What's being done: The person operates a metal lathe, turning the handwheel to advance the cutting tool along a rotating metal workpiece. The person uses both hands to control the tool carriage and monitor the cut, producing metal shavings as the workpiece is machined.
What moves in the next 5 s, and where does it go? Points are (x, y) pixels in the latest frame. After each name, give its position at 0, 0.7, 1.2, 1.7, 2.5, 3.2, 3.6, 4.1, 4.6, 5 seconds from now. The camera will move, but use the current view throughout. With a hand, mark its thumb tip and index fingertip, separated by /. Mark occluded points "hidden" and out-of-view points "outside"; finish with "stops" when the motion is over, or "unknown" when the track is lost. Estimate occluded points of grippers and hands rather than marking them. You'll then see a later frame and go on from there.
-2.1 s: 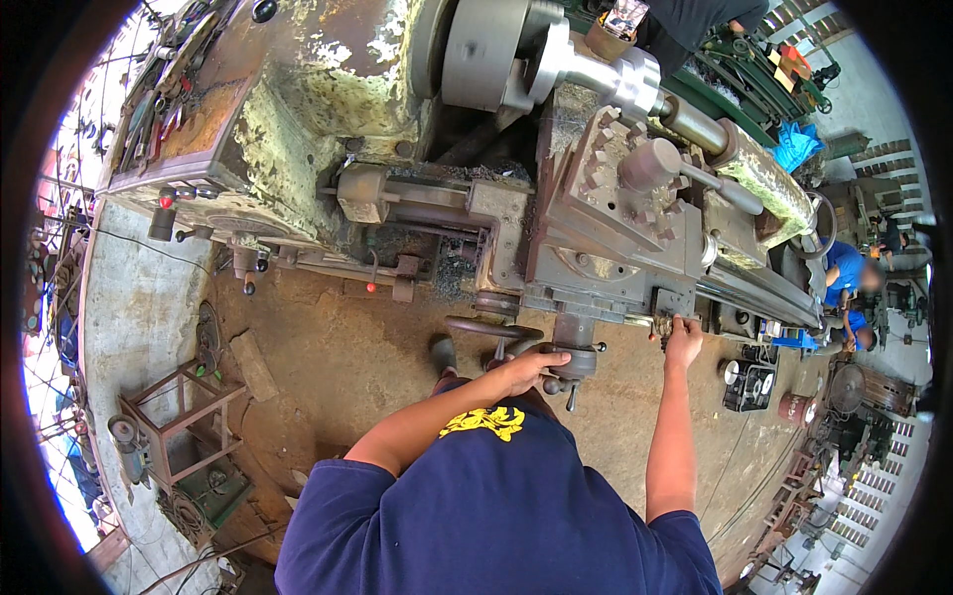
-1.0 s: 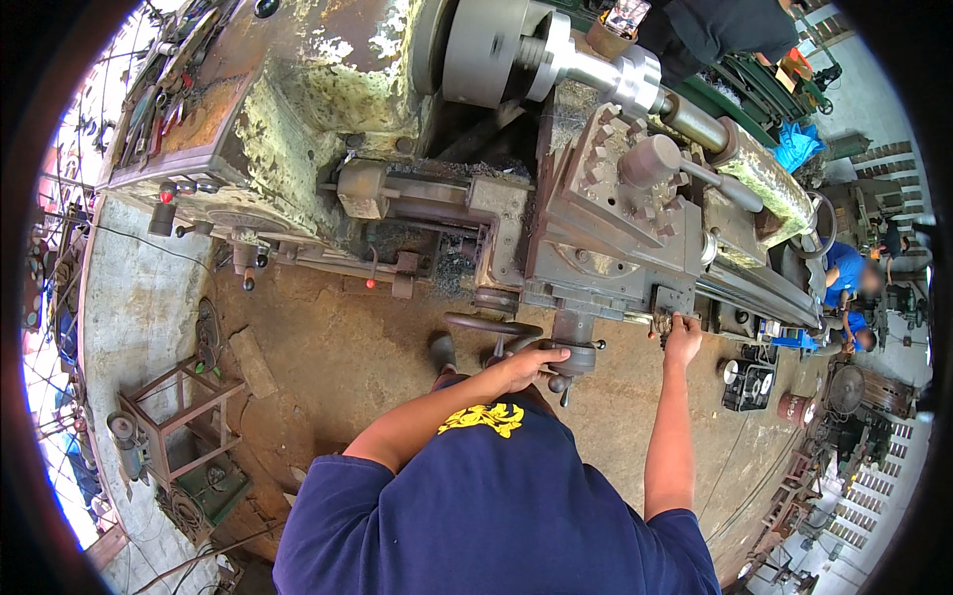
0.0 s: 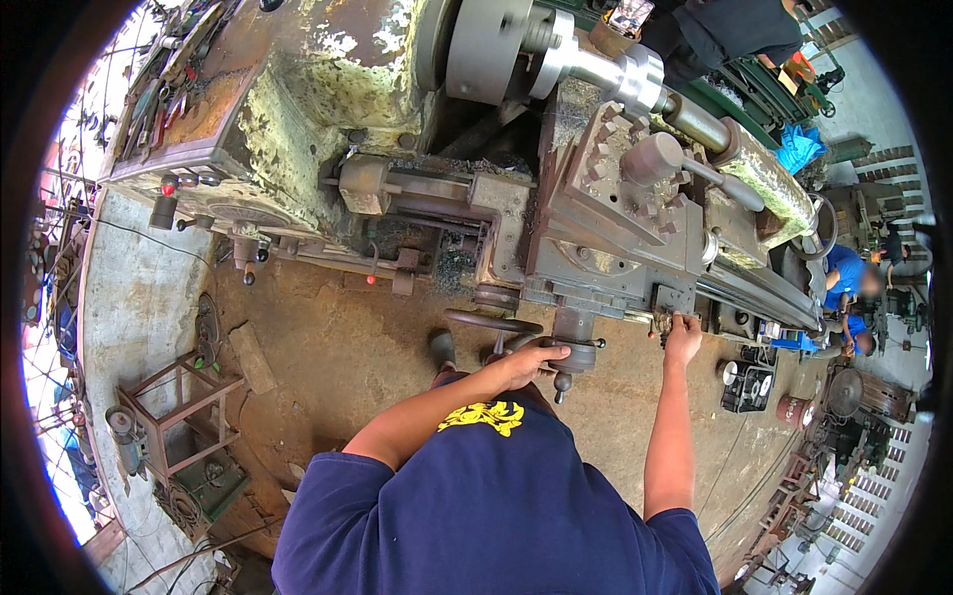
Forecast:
left hand: (568, 350)/(571, 345) (567, 350)/(571, 348) (562, 350)/(568, 348) (551, 350)/(557, 351) (547, 354)/(541, 346) (304, 204)/(295, 185) (222, 76)/(203, 63) (213, 82)/(200, 72) stops
right hand: (678, 312)/(677, 319) (677, 312)/(677, 320) (673, 313)/(672, 321) (672, 313)/(670, 320) (564, 357)/(587, 336) (546, 359)/(598, 337) (556, 360)/(593, 334) (561, 362)/(592, 333) (542, 363)/(606, 334) (545, 363)/(605, 334)

